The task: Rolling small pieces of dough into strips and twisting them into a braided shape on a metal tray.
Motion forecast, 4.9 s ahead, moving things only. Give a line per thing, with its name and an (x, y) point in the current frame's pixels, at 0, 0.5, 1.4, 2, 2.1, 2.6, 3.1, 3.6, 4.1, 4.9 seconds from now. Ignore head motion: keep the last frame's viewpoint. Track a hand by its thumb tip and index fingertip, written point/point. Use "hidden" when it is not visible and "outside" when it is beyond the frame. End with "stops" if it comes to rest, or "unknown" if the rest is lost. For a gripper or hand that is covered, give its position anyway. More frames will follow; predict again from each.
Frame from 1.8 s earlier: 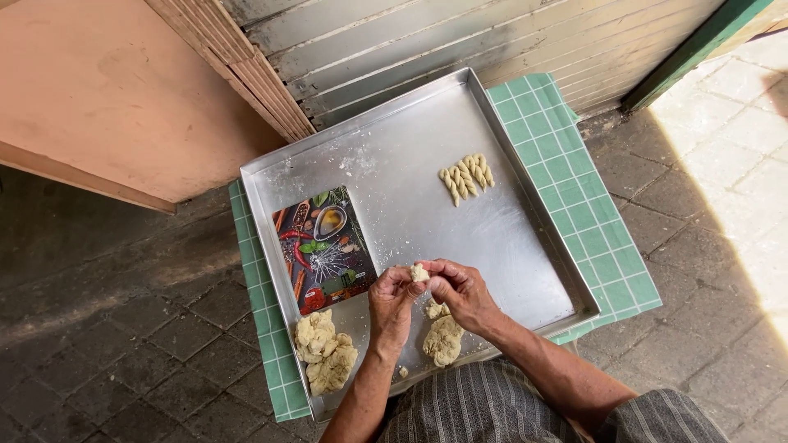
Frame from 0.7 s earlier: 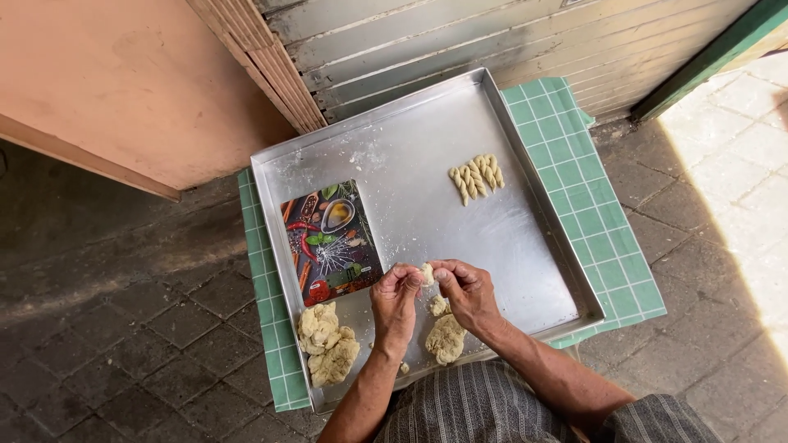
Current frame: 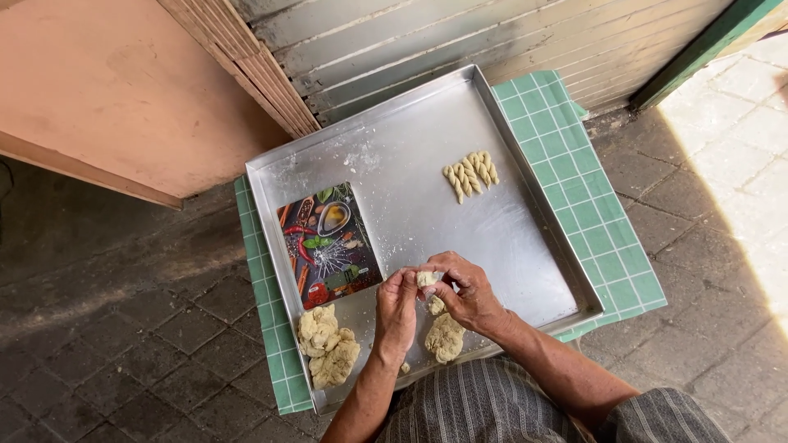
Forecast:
left hand: (410, 274)/(433, 275) (410, 276)/(422, 283) (420, 285)/(431, 286) (414, 282)/(420, 276) (408, 280)/(423, 278) (409, 281)/(420, 284) (411, 273)/(417, 275) (414, 266)/(426, 283) (405, 279)/(423, 296) (404, 274)/(417, 281)
right hand: (417, 284)/(416, 270) (430, 270)/(424, 269) (434, 282)/(433, 274) (430, 284)/(420, 271) (429, 280)/(418, 276) (420, 287)/(420, 279) (416, 291)/(422, 280) (422, 292)/(421, 275) (417, 299)/(420, 270) (417, 292)/(414, 268)

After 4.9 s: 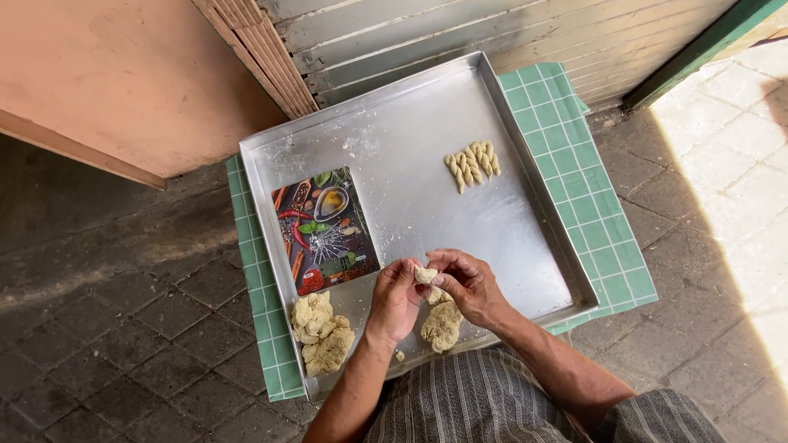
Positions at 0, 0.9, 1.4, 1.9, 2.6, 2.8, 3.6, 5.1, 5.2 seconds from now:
small dough piece: (425, 274) (425, 268) (427, 273) (431, 283) (448, 311) (447, 319) (445, 269) hidden hidden
left hand: (408, 262)/(421, 270) (412, 263)/(421, 272) (410, 264)/(416, 277) (418, 280)/(432, 285) (445, 318)/(449, 310) (433, 318)/(458, 305) (432, 265)/(442, 272) (396, 308)/(414, 227) (421, 361)/(437, 268)
right hand: (423, 280)/(420, 256) (435, 258)/(426, 259) (418, 284)/(427, 255) (442, 281)/(438, 286) (451, 314)/(453, 307) (450, 336)/(435, 313) (449, 264)/(444, 286) outside/(422, 285) outside/(432, 297)

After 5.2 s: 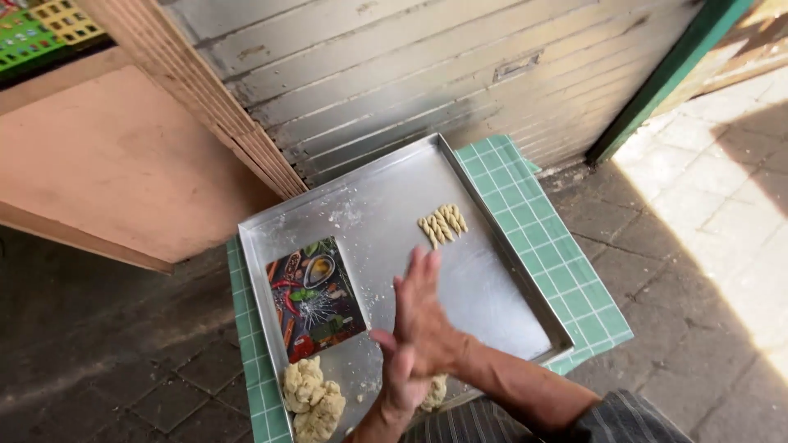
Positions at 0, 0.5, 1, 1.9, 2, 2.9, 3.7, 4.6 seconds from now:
left hand: (380, 390)/(383, 307) (355, 324)/(353, 282) (355, 355)/(360, 287) (383, 381)/(386, 316) (376, 321)/(391, 270) (366, 362)/(364, 298) (367, 378)/(357, 287) (343, 327)/(362, 277)
right hand: outside/(371, 327) (385, 400)/(380, 325) (381, 395)/(353, 315) (406, 334)/(409, 269) (401, 332)/(406, 268) (370, 389)/(340, 297) (398, 336)/(399, 264) (370, 376)/(383, 288)

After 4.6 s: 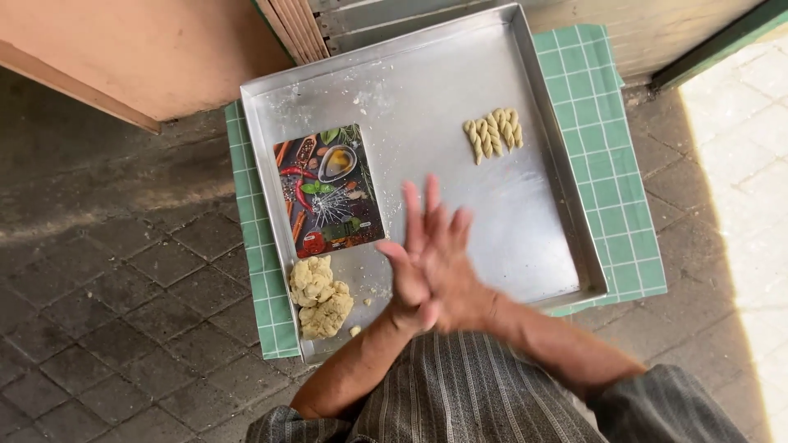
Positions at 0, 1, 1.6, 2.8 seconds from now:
small dough piece: hidden hidden (495, 224) (433, 278)
large lumpy dough clump: (311, 281) (332, 284) (341, 283) (367, 287)
left hand: (379, 244)/(404, 184) (343, 298)/(345, 280) (389, 294)/(384, 281) (372, 283)/(392, 195)
right hand: (404, 306)/(436, 206) (486, 205)/(473, 196) (511, 191)/(484, 185) (436, 293)/(440, 215)

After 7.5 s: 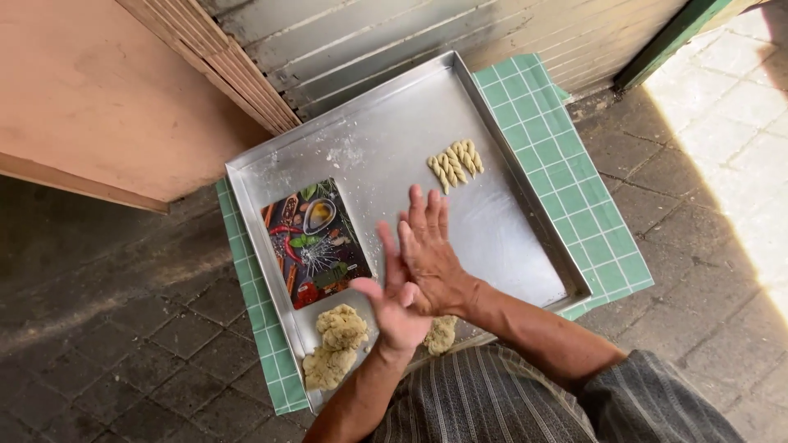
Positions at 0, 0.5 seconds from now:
left hand: (368, 290)/(373, 238) (344, 280)/(356, 223)
right hand: (389, 306)/(384, 224) (391, 370)/(363, 281)

